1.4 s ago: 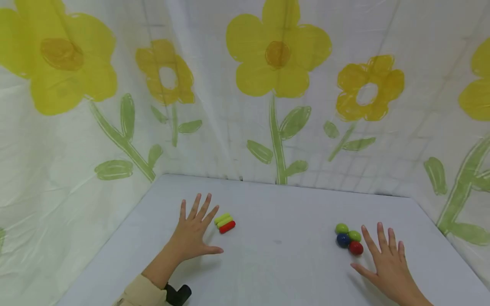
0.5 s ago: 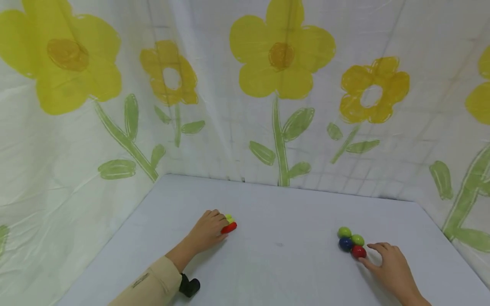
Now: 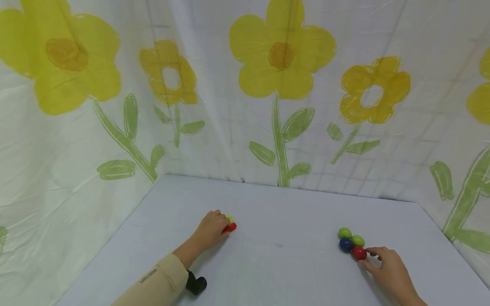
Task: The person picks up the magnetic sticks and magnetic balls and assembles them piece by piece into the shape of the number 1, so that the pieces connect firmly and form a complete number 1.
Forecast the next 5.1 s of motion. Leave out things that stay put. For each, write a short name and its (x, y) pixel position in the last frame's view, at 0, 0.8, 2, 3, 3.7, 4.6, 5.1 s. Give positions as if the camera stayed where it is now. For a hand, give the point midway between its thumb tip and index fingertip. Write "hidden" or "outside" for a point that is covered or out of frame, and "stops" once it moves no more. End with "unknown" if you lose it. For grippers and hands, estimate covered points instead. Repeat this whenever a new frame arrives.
red magnetic stick: (230, 228) (232, 229) (268, 240) (281, 244) stops
red magnetic ball: (359, 252) (358, 252) (359, 255) (361, 257) (356, 252) (316, 238) (299, 232)
left hand: (225, 231) (226, 233) (265, 241) (278, 245) stops
right hand: (361, 258) (356, 254) (356, 254) (358, 258) (352, 252) (312, 238) (296, 232)

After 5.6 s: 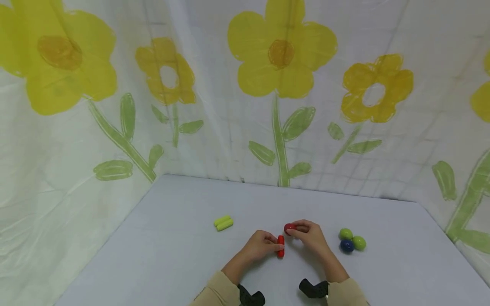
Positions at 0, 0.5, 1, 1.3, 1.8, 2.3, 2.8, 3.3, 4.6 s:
right hand: (287, 228) (281, 226) (279, 228) (279, 228) (279, 228) (284, 225) (298, 234) (322, 239) (346, 246)

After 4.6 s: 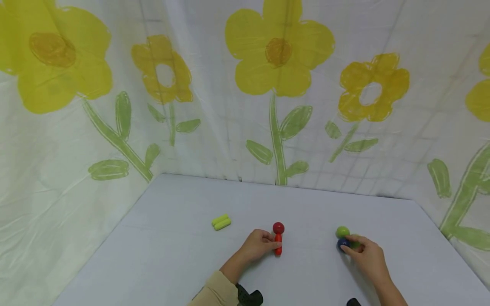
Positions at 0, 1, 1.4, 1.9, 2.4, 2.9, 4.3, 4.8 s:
blue magnetic ball: (343, 244) (340, 247) (336, 247) (320, 248) (305, 250) (288, 255) (276, 257) (277, 258)
right hand: (343, 244) (337, 246) (333, 247) (317, 248) (301, 251) (284, 257) (272, 259) (275, 260)

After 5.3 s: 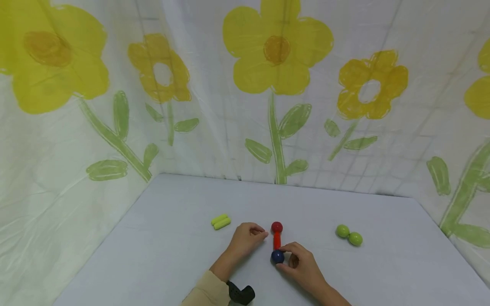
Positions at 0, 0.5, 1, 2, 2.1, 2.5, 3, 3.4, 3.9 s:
yellow-green magnetic stick: (222, 224) (222, 224) (222, 224) (225, 226) (225, 227) (226, 227) (233, 225) (249, 227) (259, 242)
left hand: (263, 233) (230, 223) (218, 223) (220, 229) (221, 230) (221, 231) (230, 227) (245, 229) (257, 244)
right hand: (275, 259) (275, 259) (274, 260) (275, 259) (275, 259) (274, 258) (274, 258) (275, 255) (275, 247)

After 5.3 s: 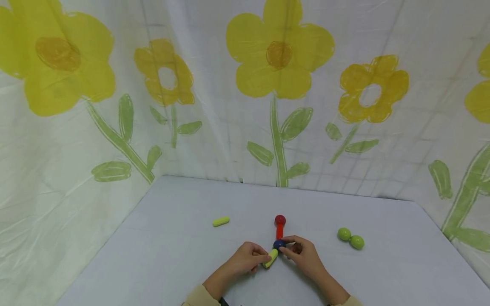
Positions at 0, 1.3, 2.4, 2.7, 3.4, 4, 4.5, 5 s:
left hand: (268, 260) (277, 266) stops
right hand: (277, 245) (277, 244) (279, 245) (281, 244) (292, 239) (319, 227) (339, 227) (354, 229)

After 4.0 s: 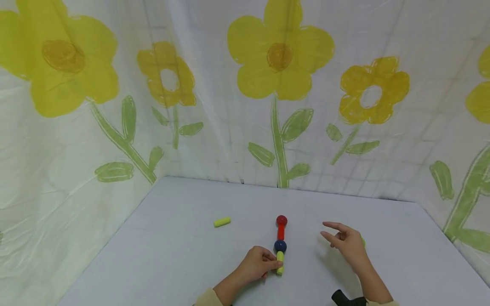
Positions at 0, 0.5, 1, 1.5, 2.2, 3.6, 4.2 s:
green magnetic ball: (363, 243) (363, 243) (363, 243) (363, 243) (358, 243) (357, 233) (355, 233)
right hand: (320, 228) (340, 227) (355, 230) (357, 238) (355, 241) (356, 232) (353, 231)

